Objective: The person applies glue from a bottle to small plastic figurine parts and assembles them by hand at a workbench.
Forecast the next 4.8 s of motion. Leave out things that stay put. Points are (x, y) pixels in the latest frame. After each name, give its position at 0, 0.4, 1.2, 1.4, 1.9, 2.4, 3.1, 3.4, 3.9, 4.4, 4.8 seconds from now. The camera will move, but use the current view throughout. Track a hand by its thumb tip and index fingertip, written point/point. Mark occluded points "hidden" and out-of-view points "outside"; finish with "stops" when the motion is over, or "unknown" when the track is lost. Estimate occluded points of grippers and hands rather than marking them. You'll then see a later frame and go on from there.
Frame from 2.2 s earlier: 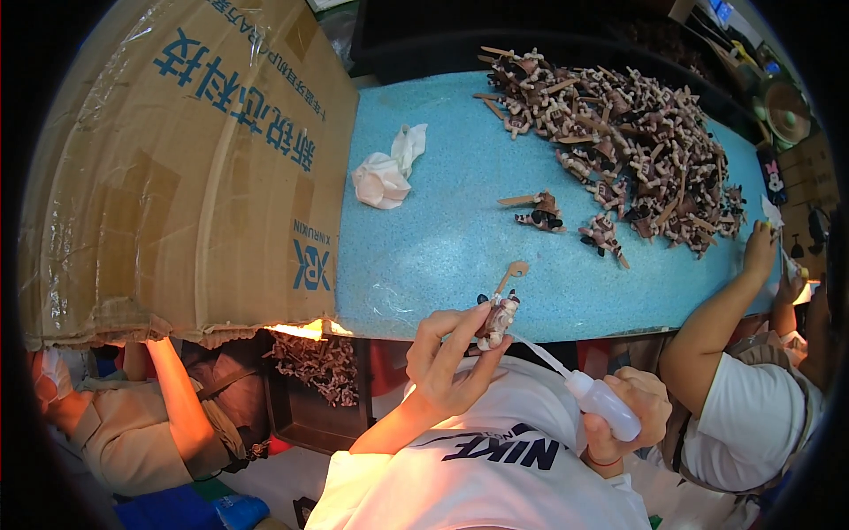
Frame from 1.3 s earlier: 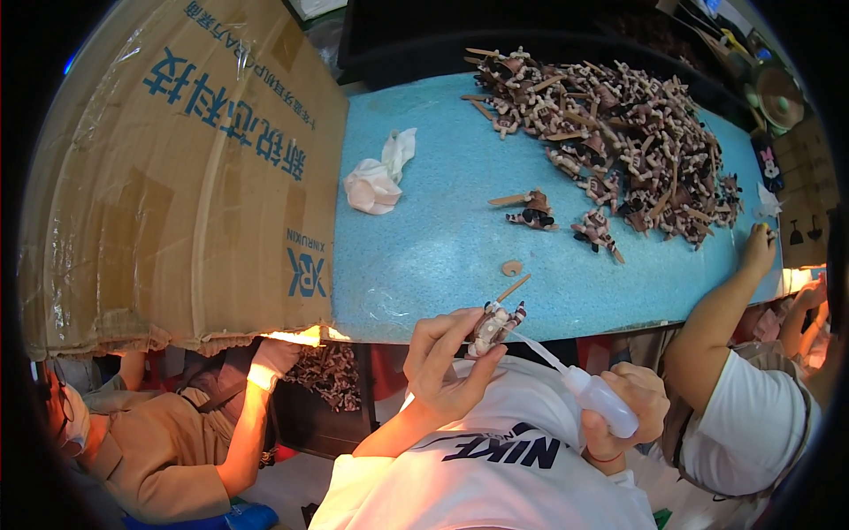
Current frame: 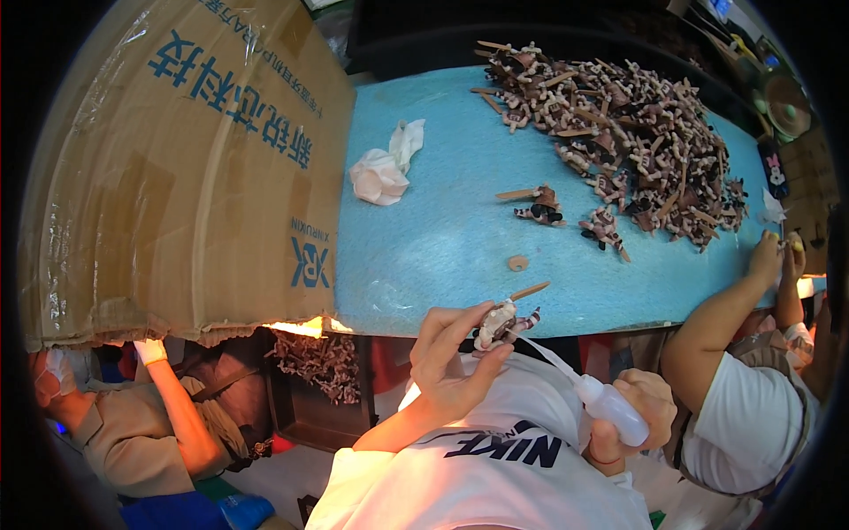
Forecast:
plastic figurine with tan sword: (499, 326) (499, 326) (500, 326) (501, 326) (498, 324) (442, 278) (463, 283) (478, 296) (488, 308) (487, 306) (488, 298)
translucent glue bottle: (613, 409) (598, 408) (609, 400) (604, 407) (639, 380) (592, 270) (584, 260) stops
small beige figurine part: (517, 262) (517, 262) (517, 262) (517, 262) (517, 262) (517, 262) (523, 302) (526, 324) (501, 319) stops
left hand: (506, 349)/(483, 305) (509, 351)/(484, 307) (510, 353)/(486, 305) (508, 352)/(484, 305) (502, 350)/(481, 303) (427, 298)/(433, 264) (470, 311)/(451, 263) (478, 313)/(459, 279) (470, 323)/(471, 298) (468, 321)/(475, 294) (477, 331)/(478, 281)
right hand: (575, 427)/(618, 389) (563, 425)/(603, 392) (573, 418)/(614, 381) (573, 421)/(613, 386) (626, 412)/(651, 365) (580, 290)/(595, 264) (527, 276)/(525, 261) (539, 321)/(531, 306) (516, 318)/(514, 303) stops

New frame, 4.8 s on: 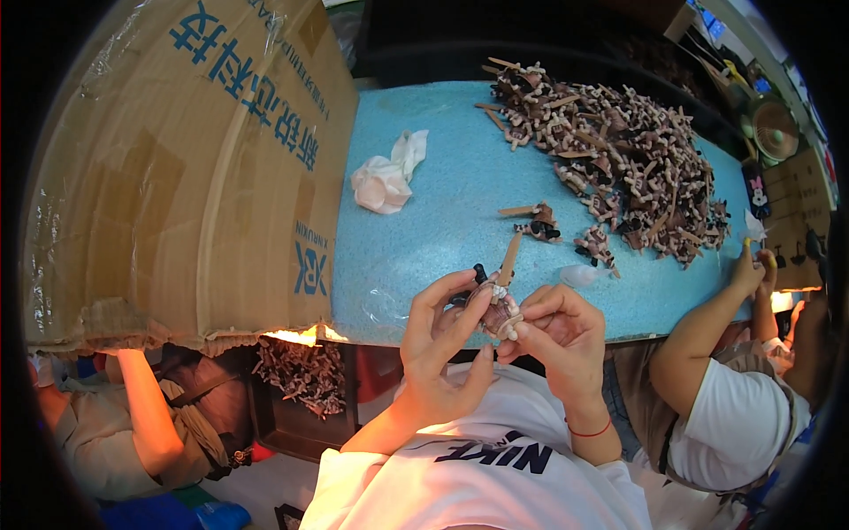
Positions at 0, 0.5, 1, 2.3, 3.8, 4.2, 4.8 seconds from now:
plastic figurine with tan sword: (496, 310) (509, 322) (520, 327) (520, 316) (531, 341) (529, 347) (535, 344)
small beige figurine part: (509, 325) (516, 344) hidden (499, 318) hidden hidden hidden
left hand: (482, 342)/(489, 294) (497, 353)/(510, 309) (511, 361)/(532, 319) (481, 321)/(521, 299) (517, 361)/(534, 312) (532, 380)/(534, 319) (529, 375)/(545, 324)
right hand: (518, 328)/(521, 318) (528, 343)/(529, 330) (544, 354)/(541, 332) (545, 343)/(566, 311) (541, 364)/(565, 332) (537, 377)/(564, 320) (540, 369)/(569, 324)

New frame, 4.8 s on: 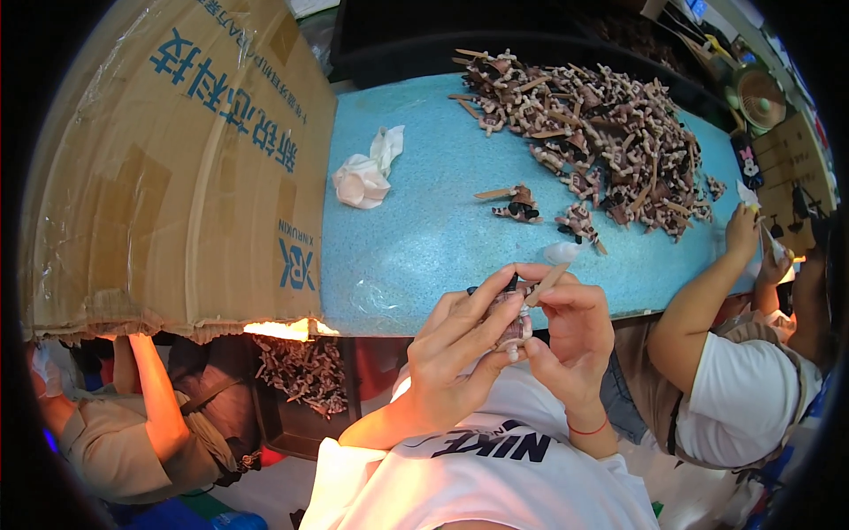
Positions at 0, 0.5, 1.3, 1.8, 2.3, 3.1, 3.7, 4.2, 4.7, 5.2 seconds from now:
plastic figurine with tan sword: (512, 319) (530, 314) (538, 314) (539, 315) (547, 314) (551, 318) (548, 320) (531, 313) (512, 303) (513, 303)
small beige figurine part: hidden hidden hidden hidden hidden hidden hidden hidden (514, 320) (493, 309)
left hand: (511, 353)/(519, 297) (532, 356)/(543, 298) (529, 354)/(552, 305) (529, 353)/(556, 309) (532, 352)/(564, 310) (536, 354)/(560, 300) (537, 355)/(556, 303) (512, 345)/(540, 295) (497, 330)/(515, 280) (480, 314)/(501, 274)
right hand: (520, 346)/(543, 296) (548, 338)/(570, 282) (550, 344)/(579, 286) (549, 342)/(580, 290) (558, 345)/(588, 294) (572, 335)/(581, 271) (568, 339)/(577, 276) (549, 328)/(574, 248) (526, 315)/(556, 236) (523, 326)/(557, 240)

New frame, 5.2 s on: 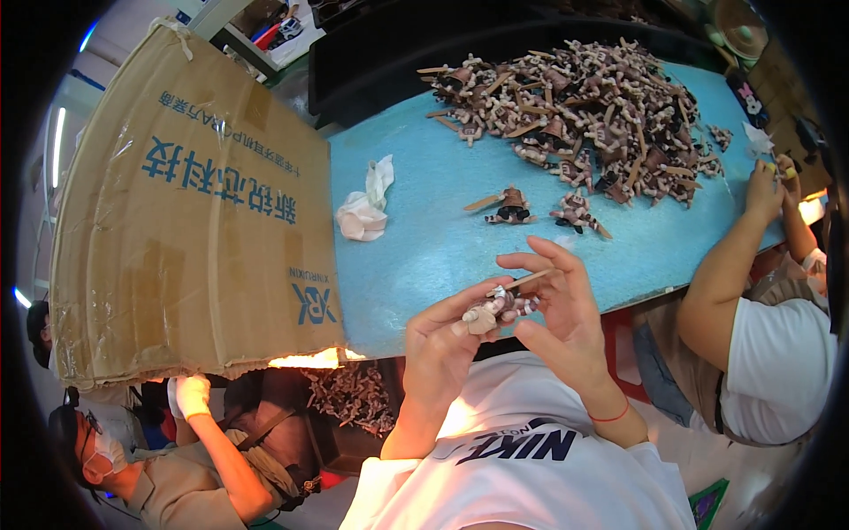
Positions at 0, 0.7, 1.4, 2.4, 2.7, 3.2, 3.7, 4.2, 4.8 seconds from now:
plastic figurine with tan sword: (499, 310) (500, 320) (513, 333) (522, 333) (518, 335) (513, 335) (511, 338) (517, 346) (502, 353)
left hand: (465, 326)/(488, 283) (445, 326)/(478, 309) (503, 361)/(501, 305) (510, 364)/(511, 305) (510, 363)/(509, 309) (504, 367)/(511, 315) (514, 364)/(515, 312) (527, 355)/(512, 318) (513, 353)/(508, 337)
right hand: (511, 331)/(532, 240) (517, 353)/(558, 261) (533, 356)/(544, 258) (540, 344)/(520, 303) (539, 344)/(521, 302) (535, 344)/(517, 304) (529, 335)/(505, 311) (542, 333)/(508, 317) (515, 342)/(489, 326)

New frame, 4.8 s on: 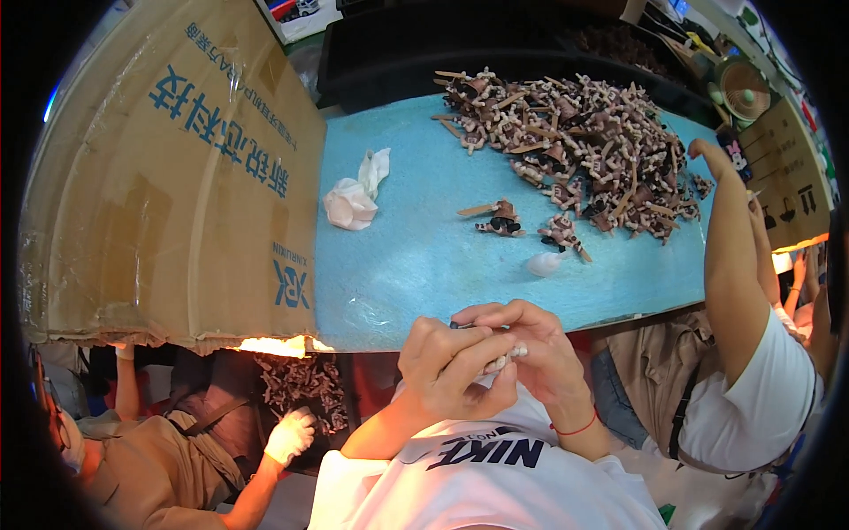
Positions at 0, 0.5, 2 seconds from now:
plastic figurine with tan sword: (495, 355) (489, 329) (368, 381)
left hand: (505, 357)/(506, 338) (492, 347)/(499, 307) (332, 365)/(367, 363)
right hand: (507, 346)/(482, 328) (509, 349)/(507, 305) (484, 360)/(473, 335)

